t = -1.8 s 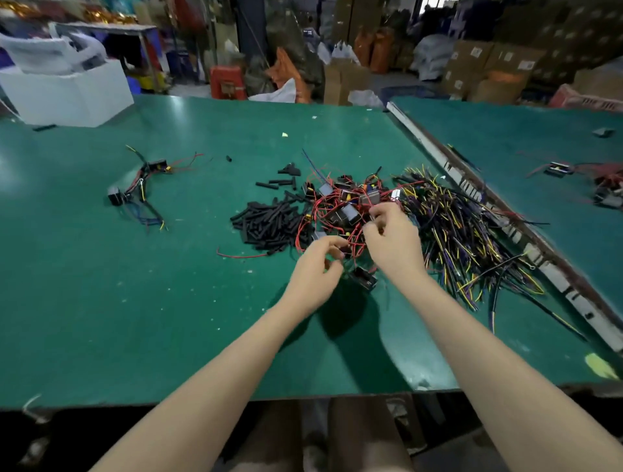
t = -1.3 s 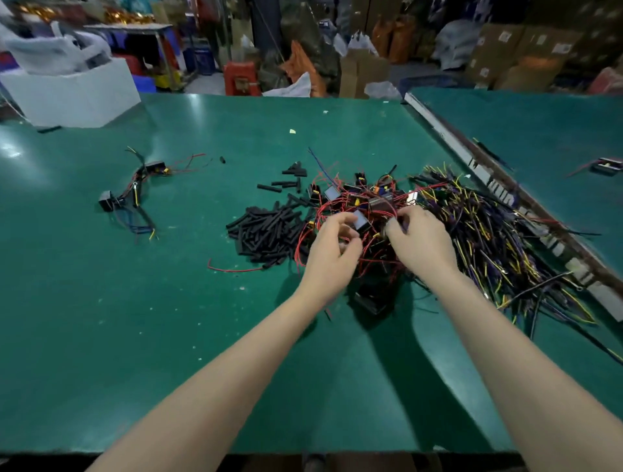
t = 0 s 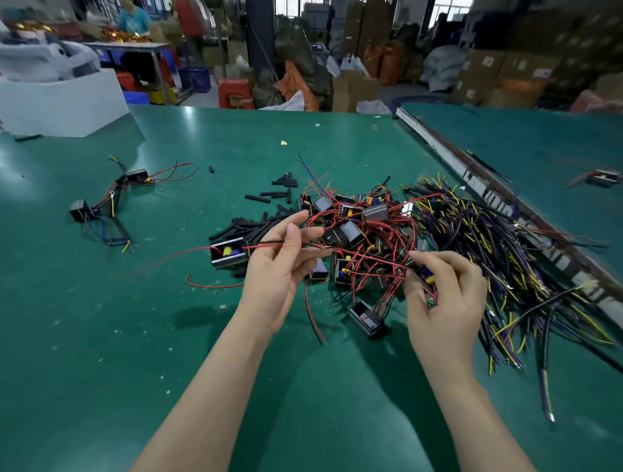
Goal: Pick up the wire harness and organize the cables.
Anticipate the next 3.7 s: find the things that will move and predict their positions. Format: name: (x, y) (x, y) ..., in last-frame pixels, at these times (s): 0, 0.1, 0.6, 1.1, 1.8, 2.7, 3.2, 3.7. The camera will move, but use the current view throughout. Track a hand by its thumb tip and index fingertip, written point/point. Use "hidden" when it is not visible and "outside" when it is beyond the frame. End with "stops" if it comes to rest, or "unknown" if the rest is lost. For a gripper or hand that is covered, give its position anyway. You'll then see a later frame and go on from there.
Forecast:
small black module with red wires: (425, 277) (431, 277) (401, 305) (396, 301) (386, 293) (342, 279) (318, 299) (342, 289)
small black module with red wires: (230, 253) (232, 256) (235, 260) (249, 242) (295, 234) (320, 258) (336, 272) (346, 262)
left hand: (299, 228)/(312, 217) (306, 232)/(321, 222) (313, 238)/(326, 227) (317, 235)/(318, 217) (324, 257)/(331, 234) (326, 245)/(343, 233) (326, 239)/(340, 221) (320, 226)/(322, 216)
right hand: (415, 278)/(416, 254) (425, 278)/(422, 251) (379, 282)/(379, 281) (358, 248)/(353, 256) (393, 180)/(387, 187) (347, 198)/(338, 178) (349, 248)/(344, 240) (407, 235)/(407, 232)

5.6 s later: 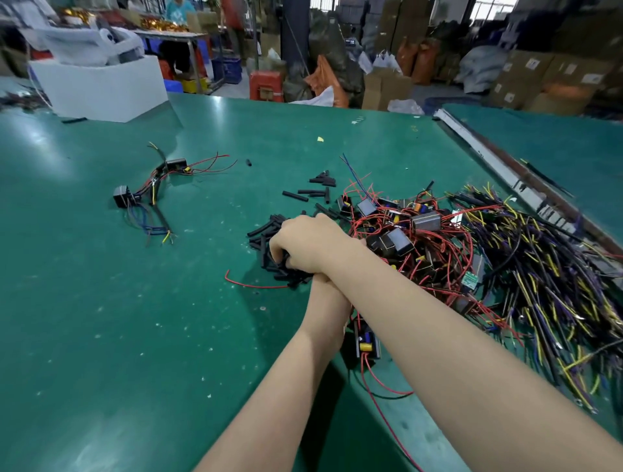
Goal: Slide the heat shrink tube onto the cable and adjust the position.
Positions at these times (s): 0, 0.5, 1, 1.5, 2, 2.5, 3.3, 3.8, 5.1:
small black module with red wires: (366, 339) (368, 340) (371, 341) (370, 342) (370, 343) (369, 341) (363, 338) (365, 339) (371, 323)
black heat shrink tube: hidden (397, 210) (420, 239) (420, 236) (416, 239) (409, 242) (389, 250) (376, 284) (392, 267)
left hand: (350, 265)/(351, 244) (381, 255)/(398, 255) (392, 263)/(414, 266) (391, 262)/(412, 263) (387, 264)/(408, 271) (381, 261)/(399, 271) (381, 275)/(380, 305) (387, 292)/(386, 260) (392, 282)/(396, 294)
right hand: (291, 250)/(272, 255) (400, 193)/(404, 182) (428, 226)/(430, 212) (426, 223)/(434, 206) (414, 229)/(424, 207) (411, 235)/(423, 222) (383, 249)/(395, 225) (375, 262)/(387, 227) (433, 231)/(422, 231)

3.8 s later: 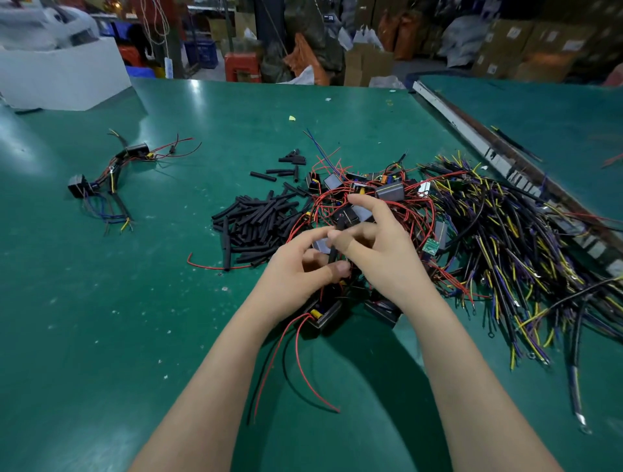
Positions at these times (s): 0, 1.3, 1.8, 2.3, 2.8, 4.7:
small black module with red wires: (325, 310) (330, 294) (322, 283) (336, 305) (344, 303) (311, 319)
black heat shrink tube: (334, 255) (348, 236) (322, 215) (335, 240) (314, 248) hidden
left hand: (346, 263)/(343, 231) (348, 252)/(354, 263) (330, 231)/(343, 243) (341, 261)/(341, 265) (360, 253)/(332, 220) (311, 258)/(317, 262)
right hand: (331, 233)/(341, 197) (386, 197)/(374, 198) (353, 269)/(338, 238) (353, 228)/(347, 230) (347, 224)/(350, 223) (234, 208)/(236, 202)

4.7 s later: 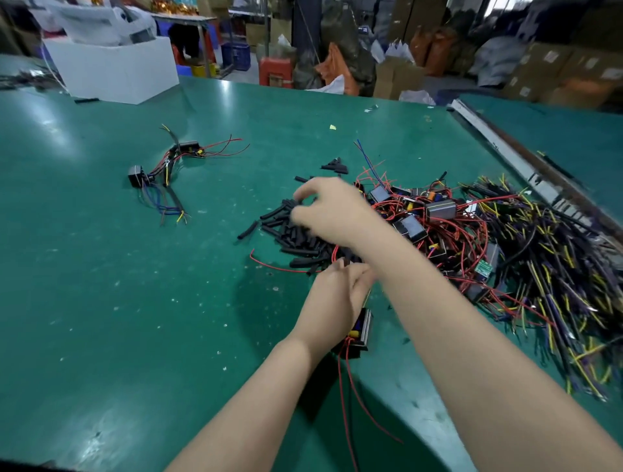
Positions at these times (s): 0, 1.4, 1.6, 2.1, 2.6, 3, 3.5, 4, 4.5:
small black module with red wires: (359, 329) (359, 328) (358, 330) (358, 333) (355, 339) (352, 338) (345, 340) stops
black heat shrink tube: hidden (432, 232) (429, 232) (425, 237) (417, 245) (414, 242) (413, 244) (409, 246) (406, 246)
left hand: (365, 268)/(367, 273) (383, 274)/(391, 277) (380, 278)/(390, 278) (385, 266)/(391, 251) (385, 273)/(393, 258) (371, 264)/(381, 274) (380, 266)/(382, 254) (379, 261)/(380, 263) (373, 259)/(379, 265)
right hand: (296, 213)/(295, 206) (430, 229)/(447, 219) (430, 230)/(446, 219) (429, 234)/(435, 221) (428, 235)/(431, 221) (416, 237)/(422, 222) (413, 235)/(421, 226) (409, 238)/(413, 231) (402, 241)/(416, 226)

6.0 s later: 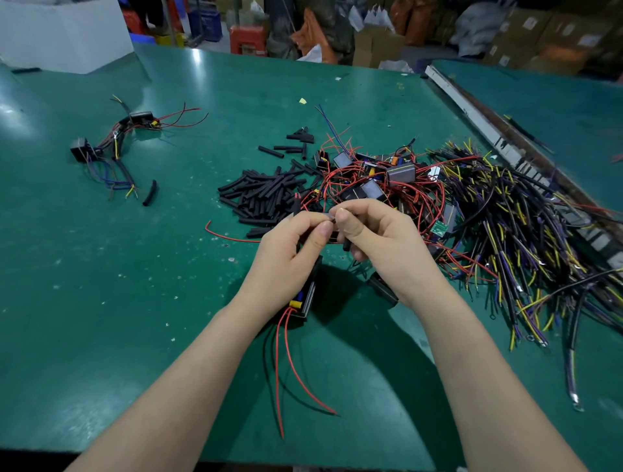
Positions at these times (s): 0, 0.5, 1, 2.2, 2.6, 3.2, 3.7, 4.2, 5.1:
small black module with red wires: (302, 299) (302, 296) (297, 306) (302, 300) (310, 294) (313, 292) (315, 292) (322, 287) (329, 293)
black heat shrink tube: (296, 206) (295, 206) (299, 211) (297, 215) (292, 218) (294, 215) (291, 224) (293, 226) (315, 225)
black heat shrink tube: (348, 241) (355, 225) (362, 210) (359, 209) (348, 217) (342, 219) (339, 237) (338, 240) (343, 252)
left hand: (328, 223)/(340, 225) (328, 221)/(340, 232) (330, 231)/(335, 236) (333, 231)/(336, 236) (325, 240)/(330, 244) (328, 235)/(328, 240) (323, 247)/(323, 256) (324, 253)/(325, 252) (340, 257)/(340, 249)
right hand: (337, 211)/(330, 212) (331, 210)/(325, 212) (369, 192)/(371, 166) (359, 201)/(370, 184) (344, 213)/(357, 191) (328, 227)/(333, 220) (352, 204)/(339, 218) (354, 207)/(349, 198) (336, 213)/(346, 188)

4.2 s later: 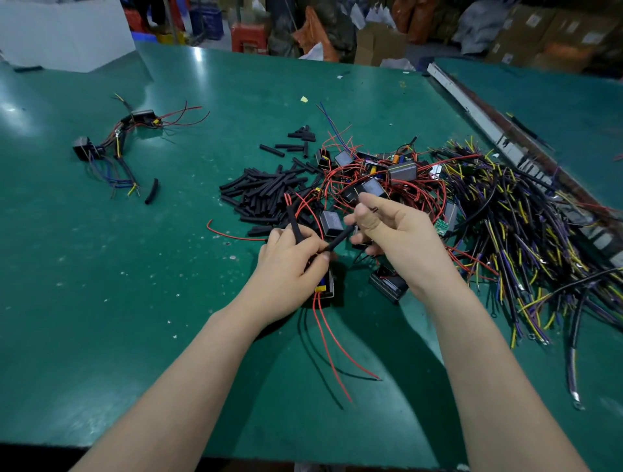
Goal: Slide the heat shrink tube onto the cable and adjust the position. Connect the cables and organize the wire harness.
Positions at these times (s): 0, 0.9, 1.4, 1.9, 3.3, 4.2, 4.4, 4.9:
small black module with red wires: (323, 285) (331, 291) (337, 300) (325, 290) (341, 317) (335, 326) stops
black heat shrink tube: (294, 224) (316, 223) (331, 226) (347, 229) hidden hidden hidden hidden
black heat shrink tube: (339, 238) (344, 250) (348, 257) (361, 254) (380, 284) (378, 292) stops
black cable with yellow and purple leads: hidden hidden hidden hidden hidden (510, 208) (496, 218) (494, 253)
left hand: (326, 251)/(327, 250) (341, 255)/(341, 247) (360, 257)/(357, 228) (337, 241)/(341, 246) (370, 231)/(385, 233) (366, 243)/(380, 241) stops
right hand: (355, 205)/(350, 196) (337, 211)/(347, 186) (345, 205)/(344, 207) (355, 199)/(356, 201) (460, 167)/(444, 163) (520, 207)/(506, 182) (496, 220)/(485, 192) (476, 246)/(459, 243)

